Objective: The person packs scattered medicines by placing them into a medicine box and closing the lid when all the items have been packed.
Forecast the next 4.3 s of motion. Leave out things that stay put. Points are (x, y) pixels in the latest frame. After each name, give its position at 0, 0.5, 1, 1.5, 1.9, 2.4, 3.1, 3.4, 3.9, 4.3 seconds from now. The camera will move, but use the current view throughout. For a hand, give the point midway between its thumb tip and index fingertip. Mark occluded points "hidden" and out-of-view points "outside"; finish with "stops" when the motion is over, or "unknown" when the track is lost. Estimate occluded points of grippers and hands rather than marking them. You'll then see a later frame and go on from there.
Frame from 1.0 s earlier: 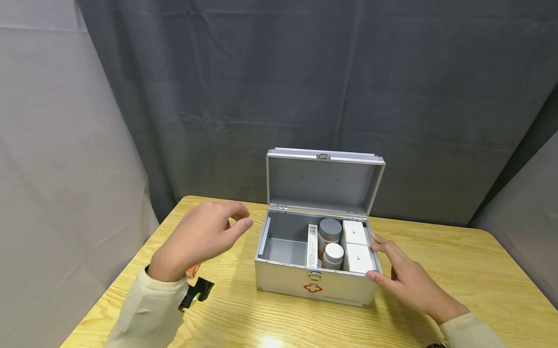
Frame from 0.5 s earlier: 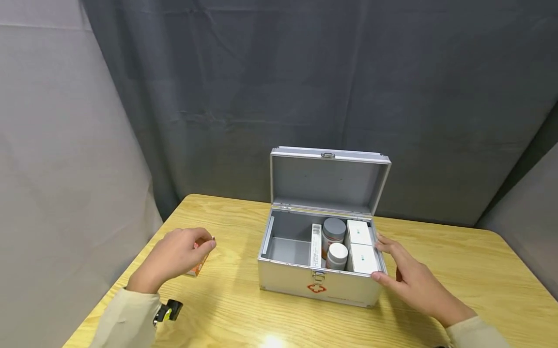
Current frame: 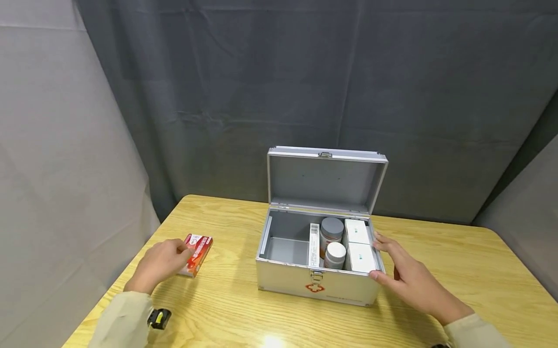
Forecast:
red and white medicine carton: (196, 254) (196, 254) (196, 251) (198, 250) (194, 244) (177, 247) (175, 247) (191, 236) (212, 219) (256, 210)
left hand: (200, 253) (205, 259) (206, 256) (206, 254) (198, 253) (187, 249) (185, 249) (195, 239) (230, 211) (271, 206)

